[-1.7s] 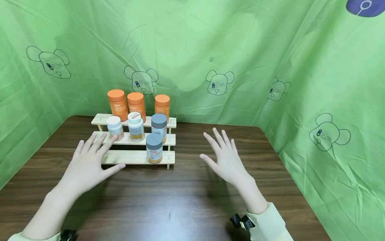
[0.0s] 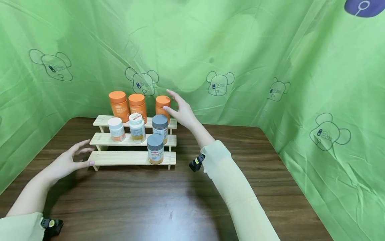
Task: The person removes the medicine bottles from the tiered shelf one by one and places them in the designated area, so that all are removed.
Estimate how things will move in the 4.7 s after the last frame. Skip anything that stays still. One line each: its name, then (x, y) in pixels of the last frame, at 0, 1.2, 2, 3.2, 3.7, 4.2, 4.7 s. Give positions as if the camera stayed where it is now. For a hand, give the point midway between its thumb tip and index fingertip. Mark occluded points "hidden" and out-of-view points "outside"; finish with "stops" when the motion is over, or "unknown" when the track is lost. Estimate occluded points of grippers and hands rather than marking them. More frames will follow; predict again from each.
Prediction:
small orange medicine bottle: (162, 108) (167, 108) (185, 112) (200, 125) (201, 127) stops
left hand: (87, 150) (89, 157) stops
right hand: (163, 98) (166, 100) (185, 101) (202, 117) (203, 121) stops

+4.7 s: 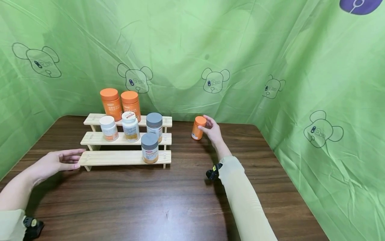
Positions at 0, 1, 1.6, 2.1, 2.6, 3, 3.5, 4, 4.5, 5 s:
right hand: (200, 121) (203, 115) (195, 109) (184, 100) (168, 94) (156, 90) (143, 90) (135, 89) (127, 93) (125, 95)

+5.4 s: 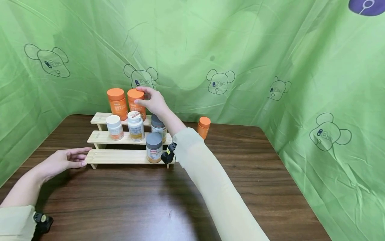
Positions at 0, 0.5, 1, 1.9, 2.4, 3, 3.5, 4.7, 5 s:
medium orange medicine bottle: (137, 104) (143, 98) (154, 92) (181, 94) (200, 98) (214, 109) (219, 117) (215, 129) (214, 130)
right hand: (132, 93) (140, 86) (152, 79) (183, 80) (205, 86) (220, 98) (225, 108) (221, 122) (220, 124)

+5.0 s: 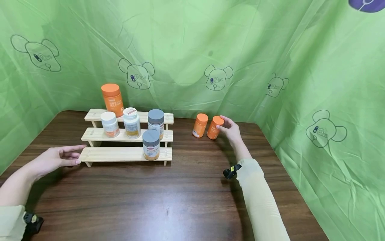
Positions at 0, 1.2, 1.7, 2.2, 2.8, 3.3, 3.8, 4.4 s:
right hand: (218, 121) (222, 119) (221, 115) (215, 110) (203, 101) (185, 92) (165, 87) (137, 81)

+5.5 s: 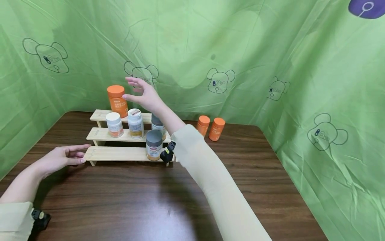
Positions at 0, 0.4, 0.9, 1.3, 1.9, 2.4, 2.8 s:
right hand: (121, 86) (119, 91) (117, 94) (116, 93) (116, 92) (115, 92) (118, 88)

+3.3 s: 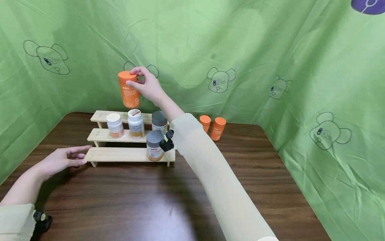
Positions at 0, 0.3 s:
large orange medicine bottle: (129, 90) (138, 85)
right hand: (126, 77) (134, 71)

